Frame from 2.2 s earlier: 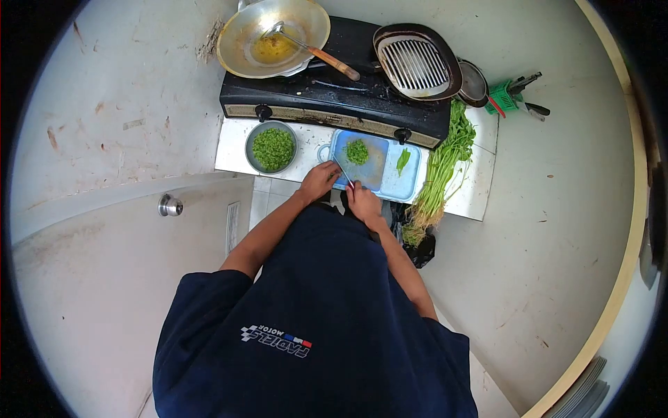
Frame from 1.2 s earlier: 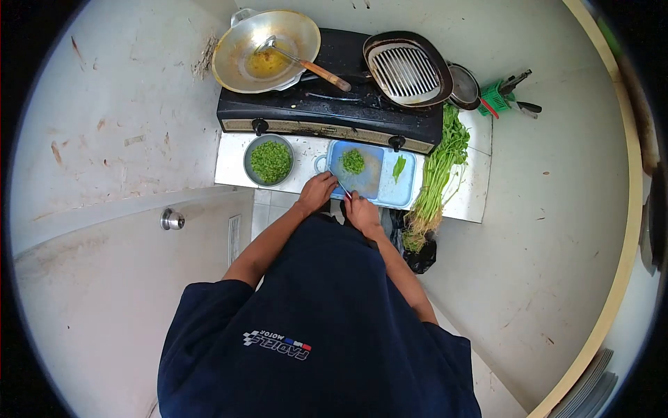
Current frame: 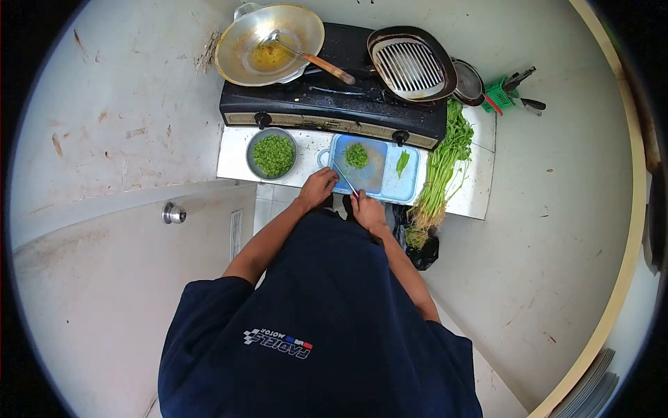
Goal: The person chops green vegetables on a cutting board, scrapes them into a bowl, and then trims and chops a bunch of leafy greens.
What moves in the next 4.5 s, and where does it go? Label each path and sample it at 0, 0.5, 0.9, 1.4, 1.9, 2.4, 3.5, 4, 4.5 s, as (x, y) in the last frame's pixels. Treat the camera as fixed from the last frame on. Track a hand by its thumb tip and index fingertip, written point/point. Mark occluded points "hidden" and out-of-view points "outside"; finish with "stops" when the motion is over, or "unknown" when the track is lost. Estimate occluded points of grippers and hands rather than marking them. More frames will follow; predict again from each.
small kitchen knife with red handle: (349, 183) (345, 184) (348, 184) (345, 184) (358, 181) (364, 185) (347, 181) stops
right hand: (353, 197)/(361, 198) (346, 194)/(355, 194) (352, 198)/(361, 199) (345, 195)/(354, 196) (362, 194)/(370, 194) (372, 196)/(379, 194) (350, 195)/(360, 197) stops

